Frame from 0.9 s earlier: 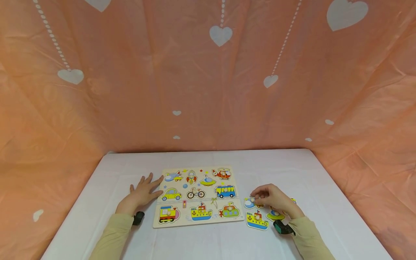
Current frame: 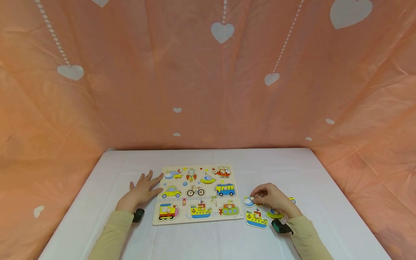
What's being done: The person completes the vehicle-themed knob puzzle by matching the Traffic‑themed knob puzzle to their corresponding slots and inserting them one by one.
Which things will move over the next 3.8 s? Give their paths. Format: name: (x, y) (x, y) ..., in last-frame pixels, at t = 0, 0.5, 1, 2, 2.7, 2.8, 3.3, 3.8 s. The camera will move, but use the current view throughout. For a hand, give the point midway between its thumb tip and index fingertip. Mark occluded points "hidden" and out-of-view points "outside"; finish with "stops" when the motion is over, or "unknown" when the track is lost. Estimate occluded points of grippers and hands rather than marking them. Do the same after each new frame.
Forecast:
blue and white airplane puzzle piece: (252, 201) (252, 201) (252, 200) (242, 193) (221, 180) (218, 179) (202, 179) (189, 178)
right hand: (249, 199) (249, 200) (250, 198) (239, 190) (218, 178) (216, 177) (200, 176) (187, 174)

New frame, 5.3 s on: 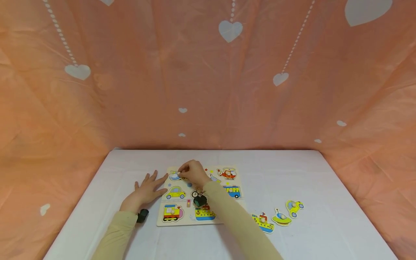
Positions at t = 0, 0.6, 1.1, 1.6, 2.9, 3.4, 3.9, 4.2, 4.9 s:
right hand: (175, 173) (173, 174) (176, 171) (184, 170) (222, 171) (238, 179) (250, 195) (255, 198) (262, 212)

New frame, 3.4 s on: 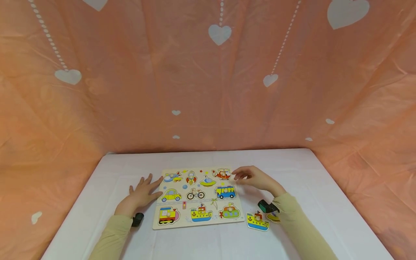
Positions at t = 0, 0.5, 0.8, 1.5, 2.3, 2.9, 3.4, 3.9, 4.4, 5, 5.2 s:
yellow and blue ship puzzle piece: (257, 222) (257, 222) (257, 222) (257, 222) (257, 222) (258, 222) (258, 222) (258, 221) (257, 220) (253, 212) (251, 210)
right hand: (232, 178) (245, 193) (249, 196) (257, 210) (257, 216) (256, 218) (255, 218) (255, 219) (255, 217) (251, 210) (249, 208)

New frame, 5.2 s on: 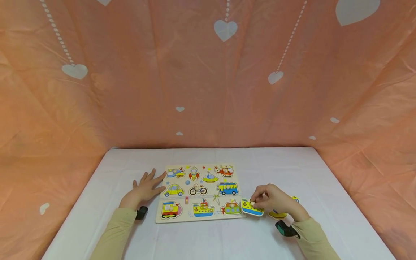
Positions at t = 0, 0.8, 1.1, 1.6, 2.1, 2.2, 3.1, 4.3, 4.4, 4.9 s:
yellow and blue ship puzzle piece: (252, 207) (236, 198) (227, 197) (214, 201) (209, 205) (208, 205) (204, 210) stops
right hand: (250, 205) (234, 195) (226, 195) (212, 199) (206, 203) (206, 203) (202, 207) (199, 208) (199, 207) (208, 201)

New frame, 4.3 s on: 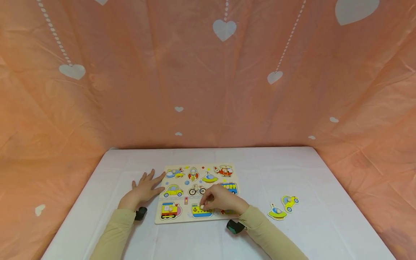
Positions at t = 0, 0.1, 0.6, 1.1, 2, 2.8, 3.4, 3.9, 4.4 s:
right hand: (199, 209) (199, 208) (207, 201) (226, 195) (272, 194) (288, 197) (288, 199) stops

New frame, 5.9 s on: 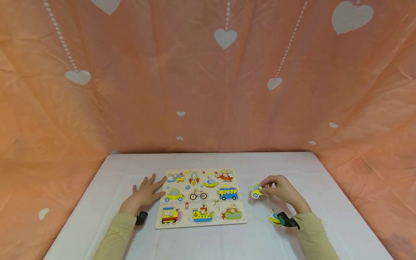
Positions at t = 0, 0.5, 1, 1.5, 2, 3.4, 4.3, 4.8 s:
yellow car puzzle piece: (258, 190) (243, 186) (228, 185) (211, 186) (194, 188) (173, 194) stops
right hand: (258, 189) (242, 186) (228, 184) (211, 186) (194, 188) (173, 191) (170, 195) (170, 194)

